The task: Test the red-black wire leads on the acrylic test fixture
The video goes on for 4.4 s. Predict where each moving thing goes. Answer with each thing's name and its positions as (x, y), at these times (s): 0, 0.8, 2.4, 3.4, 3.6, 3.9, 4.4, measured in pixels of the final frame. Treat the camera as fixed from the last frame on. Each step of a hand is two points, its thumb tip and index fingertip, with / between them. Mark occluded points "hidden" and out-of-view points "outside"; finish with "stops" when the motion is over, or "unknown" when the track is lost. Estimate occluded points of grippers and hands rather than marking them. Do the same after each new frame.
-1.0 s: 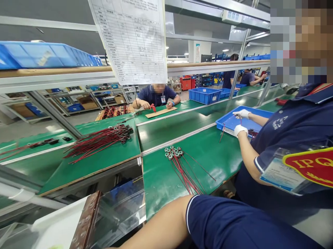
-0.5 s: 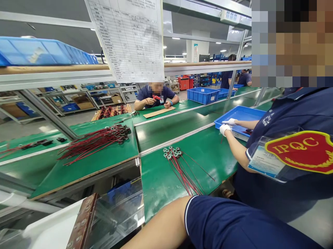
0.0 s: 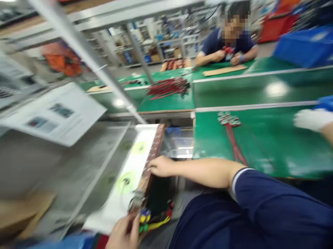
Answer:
small round motor stator with red-black wire lead: hidden (121, 198) hidden (119, 202) (120, 200) (119, 200) (108, 198)

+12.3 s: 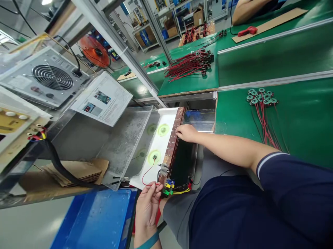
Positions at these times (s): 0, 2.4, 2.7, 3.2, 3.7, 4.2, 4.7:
small round motor stator with red-black wire lead: (147, 171) (154, 161) (151, 168) (157, 163) (155, 165) stops
left hand: (156, 186)/(154, 184) (167, 178)/(165, 179) (166, 182)/(165, 187) (168, 183)/(165, 186) unknown

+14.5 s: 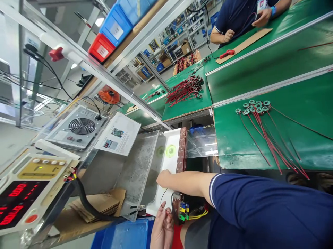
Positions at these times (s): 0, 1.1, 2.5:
small round motor stator with red-black wire lead: (163, 196) (165, 189) (167, 185)
left hand: (165, 211)/(163, 204) (178, 204)/(170, 208) (180, 202)/(173, 207)
right hand: (163, 184)/(161, 185) (183, 150)/(184, 151) (183, 150)/(183, 152)

